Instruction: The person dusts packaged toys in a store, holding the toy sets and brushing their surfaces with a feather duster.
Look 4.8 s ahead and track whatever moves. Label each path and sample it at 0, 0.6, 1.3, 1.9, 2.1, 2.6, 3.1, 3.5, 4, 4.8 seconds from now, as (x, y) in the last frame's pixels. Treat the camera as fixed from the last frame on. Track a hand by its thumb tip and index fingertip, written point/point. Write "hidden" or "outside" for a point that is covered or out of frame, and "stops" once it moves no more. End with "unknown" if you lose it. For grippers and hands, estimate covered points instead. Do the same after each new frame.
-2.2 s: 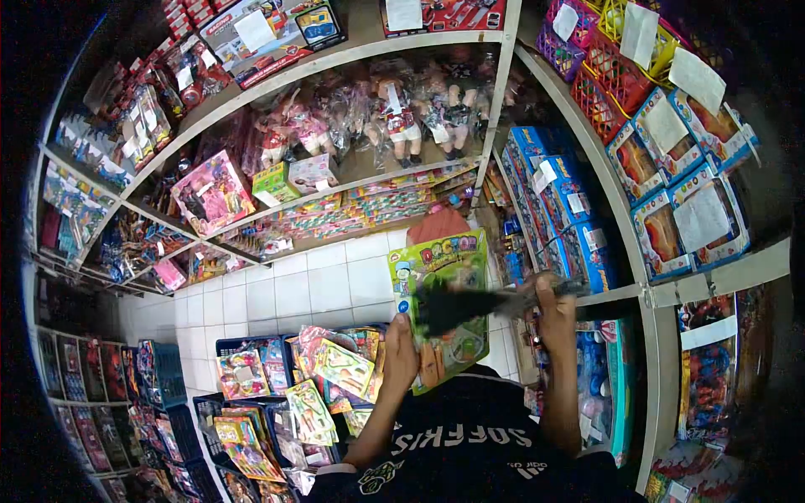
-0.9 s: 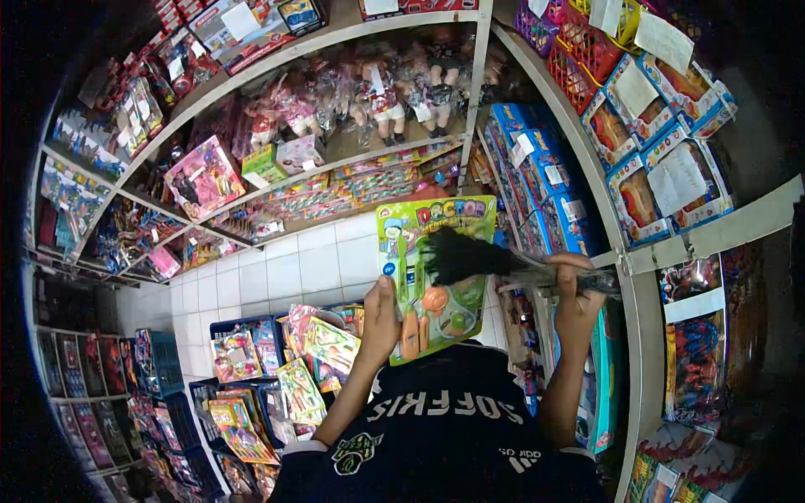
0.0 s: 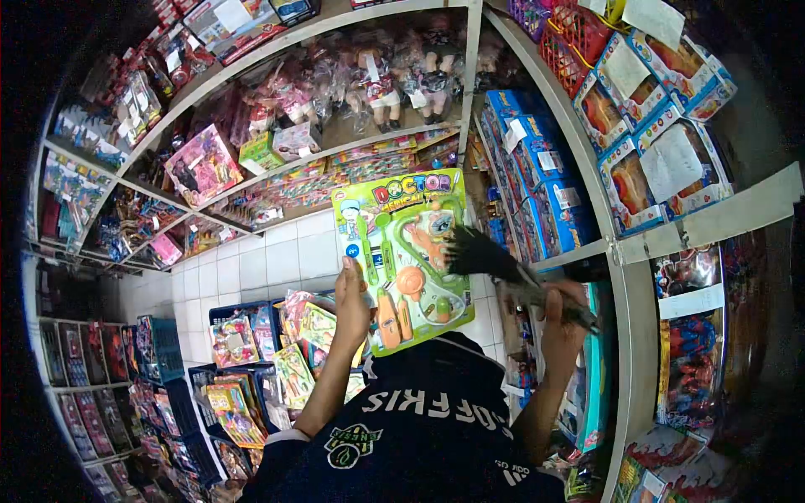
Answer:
green doctor toy set package: (405, 260) (438, 260) (469, 275) (438, 240) (430, 218) (402, 172) (373, 152) (347, 136) (345, 143) (326, 161)
black feather duster: (506, 269) (519, 317) (546, 300) (513, 243) (496, 193) (436, 108) (361, 108) (369, 124) (394, 132) (369, 114)
left hand: (347, 260)/(362, 263) (383, 247)/(398, 258) (416, 258)/(435, 271) (379, 227)/(395, 237) (375, 205)/(394, 217) (360, 156)/(370, 184) (334, 149)/(339, 168) (307, 136)/(317, 159) (296, 139)/(316, 154) (283, 160)/(301, 178)
right hand: (554, 289)/(550, 293) (578, 308)/(568, 314) (599, 312)/(589, 311) (575, 240)/(566, 245) (560, 200)/(549, 210) (476, 118)/(481, 117) (401, 104)/(405, 108) (412, 98)/(415, 105) (436, 121)/(437, 125) (412, 105)/(410, 114)

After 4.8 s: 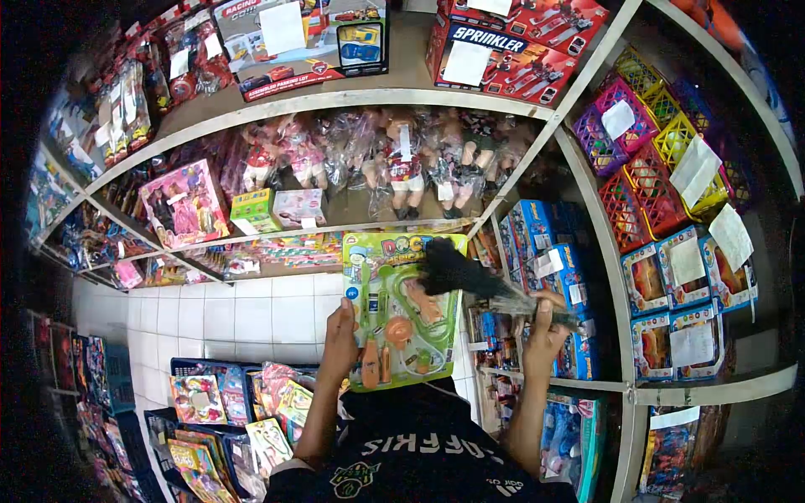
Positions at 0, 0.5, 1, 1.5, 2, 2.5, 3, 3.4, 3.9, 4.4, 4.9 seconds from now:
green doctor toy set package: (402, 311) (417, 310) (425, 312) (424, 318) (429, 321) (428, 313) (413, 301) (409, 296) (416, 298) (419, 308) (453, 359)
black feather duster: (483, 283) (498, 316) (506, 324) (487, 312) (484, 328) (491, 334) (485, 344) (474, 313) (463, 333) (472, 349) (515, 382)
left hand: (346, 300)/(361, 318) (363, 298)/(375, 313) (374, 296)/(377, 306) (368, 301)/(378, 320) (381, 303)/(391, 317) (372, 297)/(386, 318) (364, 285)/(382, 297) (366, 282)/(382, 293) (370, 287)/(388, 295) (375, 304)/(388, 309) (409, 348)/(410, 375)
right hand: (544, 300)/(533, 302) (558, 312)/(548, 313) (566, 327)/(556, 326) (545, 325)/(533, 328) (536, 329)/(526, 329) (539, 332)/(534, 329) (534, 334)/(529, 335) (514, 326)/(508, 324) (510, 330)/(501, 334) (520, 340)/(510, 341) (557, 377)/(547, 378)

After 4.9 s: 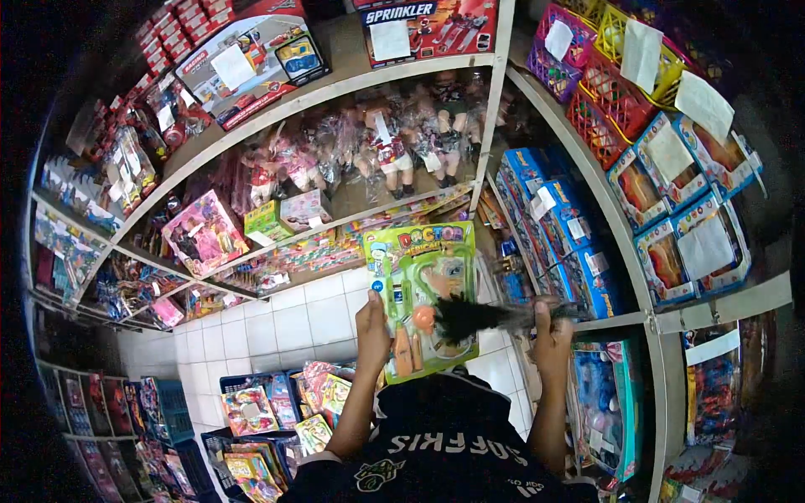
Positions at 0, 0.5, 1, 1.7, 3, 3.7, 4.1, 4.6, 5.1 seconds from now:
green doctor toy set package: (424, 299) (438, 341) (469, 365) (452, 358) (417, 264) (412, 239) (413, 236) (416, 241) (421, 247)
black feather duster: (494, 317) (533, 353) (539, 388) (516, 396) (482, 262) (468, 251) (472, 241) (447, 251) (452, 256)
left hand: (375, 292)/(386, 321) (387, 341)/(397, 359) (421, 361)/(429, 385) (391, 360)/(406, 346) (363, 254)/(391, 270) (368, 221)/(388, 244) (368, 221)/(388, 242) (384, 228)/(393, 254) (390, 235)/(401, 262)
right hand: (540, 305)/(533, 309) (580, 352)/(568, 352) (581, 378)/(571, 374) (568, 382)/(560, 379) (538, 266)/(529, 274) (524, 247)/(511, 256) (519, 244)/(510, 249) (502, 243)/(498, 253) (505, 244)/(497, 251)

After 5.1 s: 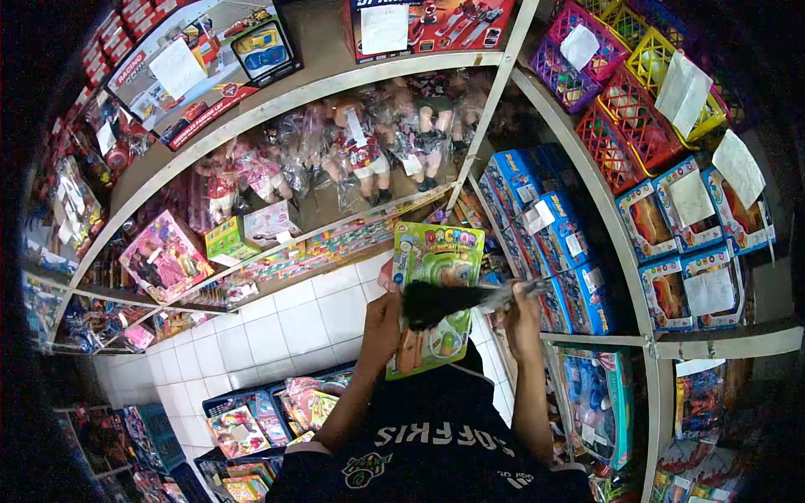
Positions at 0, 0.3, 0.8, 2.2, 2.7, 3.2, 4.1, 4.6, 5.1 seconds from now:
green doctor toy set package: (433, 298) (435, 303) (444, 305) (432, 307) (435, 316) (439, 318) (434, 306) (433, 296) (450, 295)
black feather duster: (462, 298) (471, 266) (474, 295) (512, 298) (508, 313) (501, 321) (525, 315) (518, 337) (518, 303)
left hand: (396, 288)/(409, 314) (400, 293)/(407, 315) (409, 298)/(417, 315) (376, 299)/(390, 325) (379, 307)/(392, 327) (385, 307)/(394, 321) (385, 298)/(397, 308) (384, 287)/(390, 293) (407, 281)/(407, 290)
right hand: (521, 286)/(511, 292) (534, 279)/(522, 286) (539, 285)/(526, 284) (570, 310)/(560, 308) (569, 310)/(558, 306) (560, 309)/(551, 313) (577, 315)/(564, 315) (556, 319)/(551, 318) (571, 303)/(564, 304)

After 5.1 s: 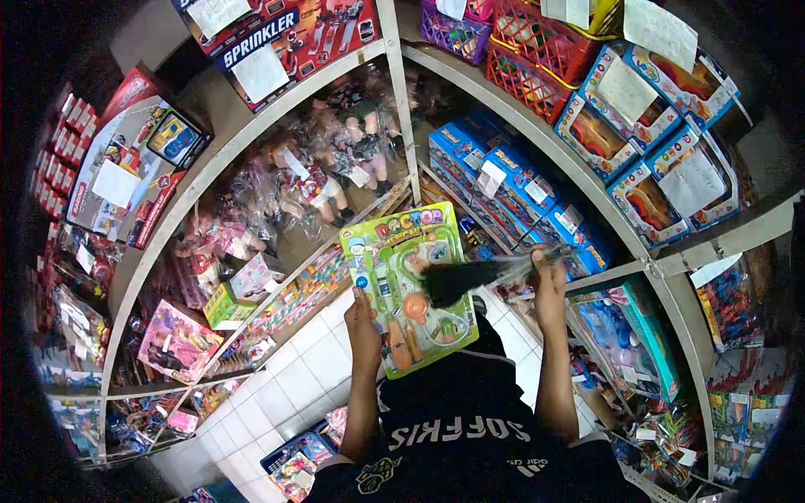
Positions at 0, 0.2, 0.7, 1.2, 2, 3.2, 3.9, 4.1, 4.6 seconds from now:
green doctor toy set package: (410, 289) (402, 286) (401, 288) (444, 292) (459, 303) (469, 305) (422, 269) (430, 270) (480, 265)
black feather duster: (481, 273) (480, 275) (465, 298) (498, 317) (516, 326) (526, 325) (534, 260) (507, 248) (540, 272)
left hand: (358, 290)/(371, 297) (348, 287)/(367, 292) (348, 292)/(371, 304) (401, 273)/(414, 272) outside/(94, 420) (400, 296)/(391, 279) (386, 302)/(395, 298) (392, 314)/(398, 303) (443, 311)/(450, 302)
right hand: (536, 254)/(533, 257) (531, 251)/(527, 254) (475, 283)/(482, 277) (496, 260)/(486, 266) (511, 267)/(502, 278) (523, 266)/(511, 271) (557, 233)/(557, 246) (556, 240)/(551, 249) (594, 254)/(585, 270)

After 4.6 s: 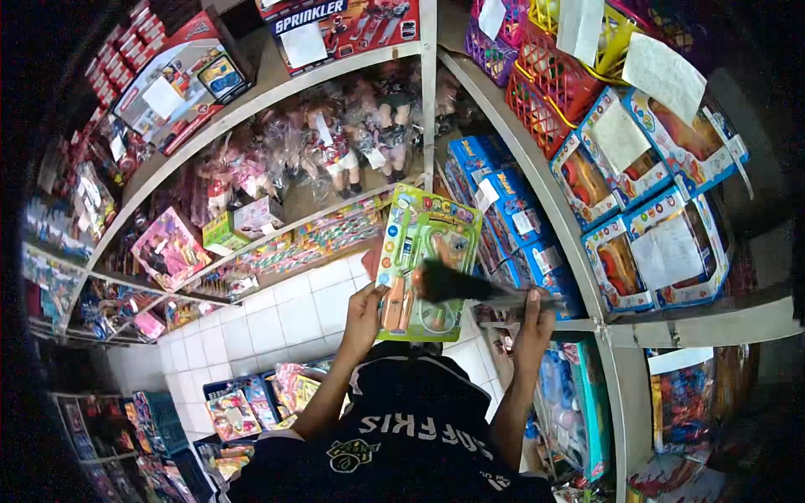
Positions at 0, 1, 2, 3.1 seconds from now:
green doctor toy set package: (428, 264) (417, 286) (325, 348) (378, 369)
black feather duster: (475, 289) (467, 280) (364, 289) (441, 381)
left hand: (378, 291)/(390, 288) (383, 316)/(395, 317) (304, 383)/(316, 383) (328, 388)/(338, 380)
right hand: (535, 292)/(523, 305) (533, 278)/(518, 286) (406, 289)/(409, 301) (495, 388)/(489, 398)

